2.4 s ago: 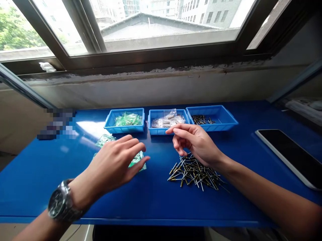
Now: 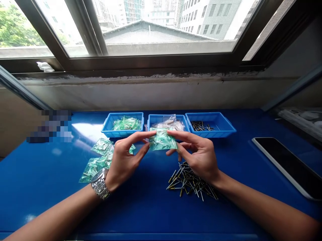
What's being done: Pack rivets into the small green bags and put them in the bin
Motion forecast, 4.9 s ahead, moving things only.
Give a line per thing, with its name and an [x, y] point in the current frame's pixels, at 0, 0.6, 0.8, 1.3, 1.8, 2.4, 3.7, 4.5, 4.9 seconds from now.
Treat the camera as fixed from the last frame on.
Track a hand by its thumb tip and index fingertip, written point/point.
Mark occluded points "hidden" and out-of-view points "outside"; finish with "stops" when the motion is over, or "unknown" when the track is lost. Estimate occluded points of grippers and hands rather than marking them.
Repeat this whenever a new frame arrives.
small green bag of rivets: [162, 140] [161, 144] [161, 145] [160, 142] [160, 141] [120, 114] [125, 124] stops
small green bag of rivets: hidden hidden hidden hidden hidden [125, 147] [124, 149] [162, 144] [160, 144]
left hand: [151, 143]/[155, 132] [155, 143]/[151, 152] [156, 142]/[150, 153] [155, 142]/[152, 148] [150, 141]/[153, 134] [117, 113]/[114, 121] [127, 148]/[124, 147] [160, 142]/[156, 149] [157, 142]/[153, 149]
right hand: [172, 144]/[167, 131] [169, 144]/[170, 151] [168, 144]/[172, 153] [170, 143]/[166, 144] [172, 144]/[167, 132] [170, 146]/[169, 159] [170, 147]/[169, 160] [169, 144]/[172, 156] [167, 144]/[167, 152]

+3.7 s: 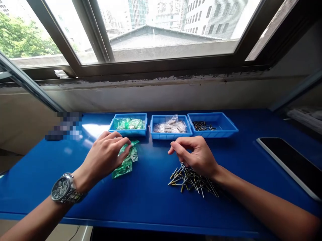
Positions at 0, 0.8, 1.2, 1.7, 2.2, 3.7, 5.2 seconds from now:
small green bag of rivets: [129, 147] [164, 142] [162, 142] [162, 141] [162, 139] [161, 140] [160, 146]
left hand: [132, 146]/[129, 145] [161, 140]/[158, 146] [159, 140]/[155, 147] [156, 141]/[155, 145] [152, 141]/[156, 134] [152, 142]/[156, 135] [155, 142]/[153, 147]
right hand: [171, 144]/[170, 157] [170, 142]/[173, 153] [168, 142]/[168, 150] [169, 142]/[164, 143] [172, 143]/[166, 133] [171, 144]/[165, 134] [169, 148]/[167, 153]

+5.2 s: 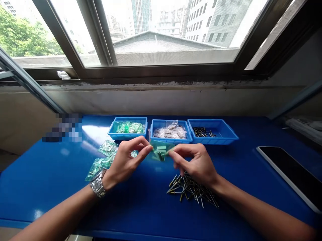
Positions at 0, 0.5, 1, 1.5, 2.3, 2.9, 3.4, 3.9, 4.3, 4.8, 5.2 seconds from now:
small green bag of rivets: [160, 152] [126, 127] stops
small green bag of rivets: [108, 148] [108, 148] [108, 148] [107, 145] [165, 148] [163, 147] stops
left hand: [154, 147]/[152, 152] [124, 121]/[118, 125] [111, 150]/[108, 145] [102, 145]/[101, 143] [163, 146]/[160, 150] [159, 147]/[155, 149] [157, 148]/[155, 148] [153, 148]/[156, 143] [154, 148]/[155, 146] [159, 147]/[152, 154] [157, 147]/[153, 152]
right hand: [168, 154]/[167, 159] [168, 158]/[168, 169] [167, 158]/[167, 168] [167, 157]/[168, 167] [169, 149]/[169, 155] [167, 148]/[167, 155] [170, 150]/[165, 144] [171, 152]/[166, 140] [171, 150]/[165, 144] [169, 150]/[169, 159] [169, 151]/[164, 150]

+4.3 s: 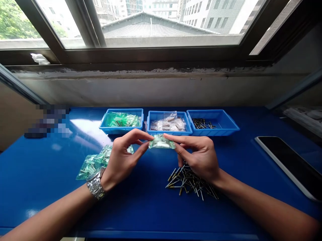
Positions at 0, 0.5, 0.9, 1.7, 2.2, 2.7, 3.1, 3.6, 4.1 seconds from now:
small green bag of rivets: [161, 142] [161, 145] [159, 143] [160, 140] [140, 125] [125, 120] stops
left hand: [151, 143]/[153, 141] [157, 142]/[150, 148] [155, 141]/[150, 146] [153, 143]/[153, 140] [137, 123]/[134, 130] [124, 116]/[117, 118] [131, 128]/[129, 125] [121, 158]/[122, 153] [127, 158]/[129, 153]
right hand: [170, 144]/[164, 138] [168, 144]/[168, 154] [168, 145]/[163, 145] [170, 145]/[164, 136] [169, 146]/[169, 161] [168, 147]/[167, 160] [179, 135]/[176, 148] [180, 135]/[178, 147] [175, 139]/[174, 151]

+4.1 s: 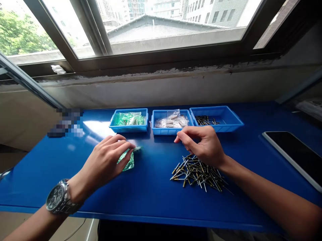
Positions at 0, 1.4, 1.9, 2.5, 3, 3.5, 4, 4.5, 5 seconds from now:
small green bag of rivets: [133, 147] [163, 137] [162, 134] [162, 140] [163, 140] [162, 134] [161, 140] [131, 117] [131, 117]
left hand: [134, 152]/[136, 148] [159, 140]/[156, 141] [154, 140]/[157, 132] [160, 138]/[155, 144] [160, 138]/[155, 145] [156, 139]/[157, 131] [155, 135]/[151, 141] [131, 112]/[129, 108] [131, 127]/[137, 121]
right hand: [177, 134]/[176, 145] [169, 141]/[164, 138] [172, 141]/[165, 128] [168, 140]/[169, 149] [169, 139]/[168, 146] [171, 138]/[165, 126] [169, 142]/[171, 154] [169, 142]/[167, 151] [169, 143]/[167, 153]

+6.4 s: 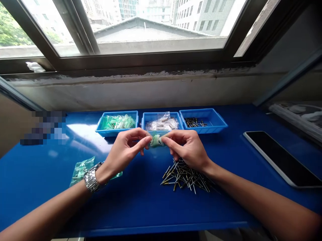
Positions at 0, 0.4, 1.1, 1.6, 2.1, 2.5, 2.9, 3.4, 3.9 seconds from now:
small green bag of rivets: [156, 141] [155, 142] [154, 138] [154, 140] [154, 141] [153, 140] [153, 141] [120, 114] [125, 120]
left hand: [154, 138]/[153, 141] [153, 142]/[150, 145] [146, 142]/[149, 134] [148, 141]/[149, 143] [150, 141]/[146, 148] [147, 141]/[148, 142] [146, 142]/[148, 142] [118, 112]/[115, 121] [123, 124]/[125, 120]
right hand: [161, 141]/[162, 146] [160, 141]/[159, 146] [165, 141]/[159, 129] [161, 143]/[157, 143] [160, 141]/[160, 148] [161, 143]/[156, 139] [162, 145]/[157, 139] [160, 146]/[158, 155] [160, 146]/[158, 155]

